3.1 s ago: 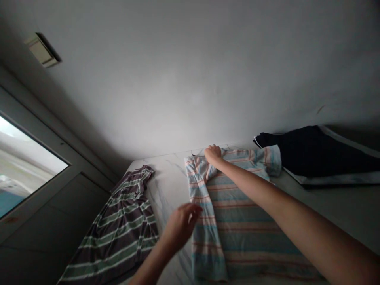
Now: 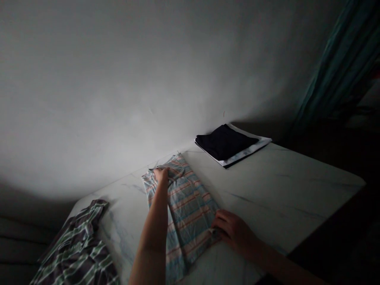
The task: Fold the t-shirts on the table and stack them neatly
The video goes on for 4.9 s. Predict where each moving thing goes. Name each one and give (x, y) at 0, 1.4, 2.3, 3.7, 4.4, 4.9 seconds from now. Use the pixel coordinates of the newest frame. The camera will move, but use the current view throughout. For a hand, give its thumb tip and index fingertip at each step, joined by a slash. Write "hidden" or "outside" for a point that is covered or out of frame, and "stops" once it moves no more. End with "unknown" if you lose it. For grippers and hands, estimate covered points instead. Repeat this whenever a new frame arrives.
light blue t-shirt with orange stripes: (183, 212) (181, 217) (182, 225) (180, 205) stops
right hand: (218, 227)/(212, 230) (230, 236)/(219, 231) (212, 202)/(208, 199) (195, 194)/(195, 187) (193, 169)/(196, 169) (197, 172)/(201, 169)

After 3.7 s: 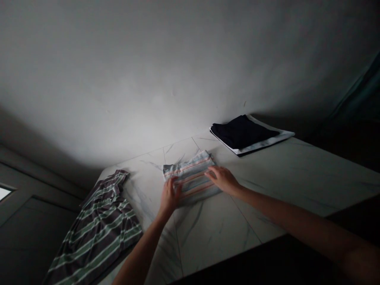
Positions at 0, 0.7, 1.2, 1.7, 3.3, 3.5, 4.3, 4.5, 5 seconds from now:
light blue t-shirt with orange stripes: (192, 180) (191, 181) (194, 181) (194, 180) (242, 124) (243, 123) (236, 132) stops
brown t-shirt with green stripes: (101, 228) (101, 228) (101, 228) (101, 228) (101, 228) (101, 228) (84, 243) (102, 241) (156, 228)
left hand: (178, 184)/(177, 177) (164, 164)/(168, 169) (168, 170)/(162, 169) (173, 196)/(173, 190) (233, 138)/(221, 131) (235, 142)/(225, 134) (123, 201)/(123, 195) (145, 199)/(145, 193) (159, 171)/(156, 167)
right hand: (206, 174)/(206, 169) (206, 154)/(209, 154) (210, 156)/(213, 154) (219, 171)/(219, 169) (253, 121)/(252, 124) (254, 120)/(254, 120) (188, 151)/(192, 154) (176, 162)/(179, 163) (174, 168)/(179, 168)

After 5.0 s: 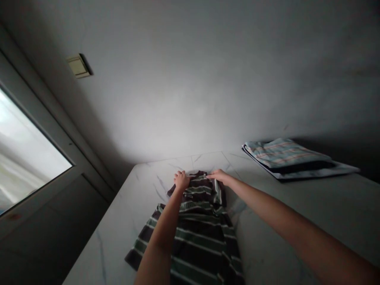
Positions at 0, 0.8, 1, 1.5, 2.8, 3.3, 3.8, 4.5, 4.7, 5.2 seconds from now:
brown t-shirt with green stripes: (193, 230) (209, 225) (213, 218) (214, 148) (233, 210) (218, 193) (218, 192) (218, 194) (220, 190) (222, 190)
left hand: (190, 176)/(187, 171) (186, 175)/(184, 172) (189, 175)/(188, 174) (171, 108)/(169, 109) (189, 162)/(186, 161) (186, 160)/(187, 159) (179, 163)/(174, 163) (175, 163)/(175, 162) (185, 173)/(185, 171) (192, 237)/(196, 233)
right hand: (205, 176)/(210, 177) (235, 176)/(235, 178) (242, 177)/(240, 175) (244, 101)/(242, 100) (251, 156)/(254, 157) (233, 155)/(233, 157) (237, 154)/(244, 157) (249, 150)/(247, 147) (246, 157)/(242, 154) (284, 229)/(265, 220)

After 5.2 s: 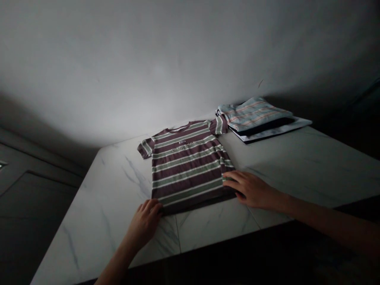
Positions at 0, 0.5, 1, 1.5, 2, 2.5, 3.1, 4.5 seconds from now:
brown t-shirt with green stripes: (187, 165) (188, 166) (189, 170) (190, 172) (190, 172) (190, 172) (191, 171) (193, 172)
left hand: (159, 213)/(163, 208) (145, 209)/(152, 206) (143, 216)/(149, 215) (169, 178)/(174, 168) (159, 201)/(158, 185) (144, 209)/(147, 206) (150, 229)/(152, 221) (148, 232)/(157, 227)
right hand: (238, 188)/(224, 184) (244, 174)/(234, 173) (256, 192)/(243, 191) (201, 164)/(202, 153) (231, 172)/(229, 157) (248, 182)/(243, 173) (259, 202)/(249, 194) (265, 194)/(258, 193)

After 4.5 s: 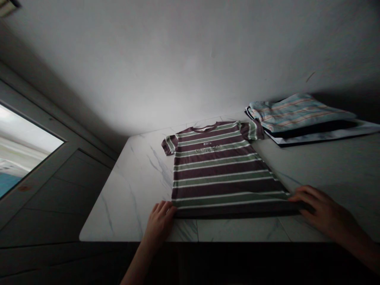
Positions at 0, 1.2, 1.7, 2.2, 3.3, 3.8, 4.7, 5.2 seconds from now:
left hand: (169, 215)/(177, 212) (180, 140)/(179, 135) (192, 133)/(191, 126) (168, 145)/(164, 143) (260, 173)/(257, 158) (291, 228)/(291, 199) (190, 197)/(192, 180) (173, 184)/(170, 182)
right hand: (300, 205)/(291, 203) (224, 130)/(228, 124) (214, 127)/(215, 119) (180, 140)/(177, 134) (237, 127)/(234, 123) (225, 132)/(228, 126) (256, 189)/(258, 168) (193, 144)/(190, 145)

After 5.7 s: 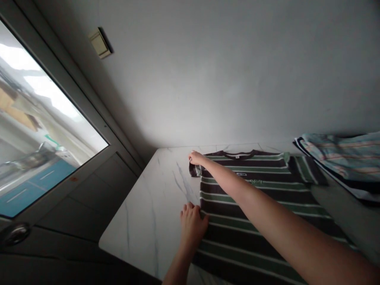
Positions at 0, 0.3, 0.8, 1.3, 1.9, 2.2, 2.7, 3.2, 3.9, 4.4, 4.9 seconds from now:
brown t-shirt with green stripes: (246, 212) (268, 221) (281, 228) (275, 222) (257, 213) (257, 213) (253, 211) (258, 215) (254, 203) (257, 208) (251, 215)
left hand: (203, 216)/(201, 214) (211, 245)/(220, 235) (238, 269)/(251, 263) (233, 218)/(237, 220) (223, 162)/(227, 157) (223, 159)/(225, 152) (228, 157)/(229, 151) (231, 160)/(231, 152) (322, 165)/(310, 159) (312, 155)/(307, 152) unknown

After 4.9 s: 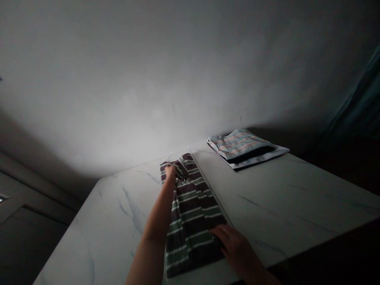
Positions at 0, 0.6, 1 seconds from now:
right hand: (230, 245)/(210, 232) (228, 242)/(213, 236) (223, 240)/(213, 233)

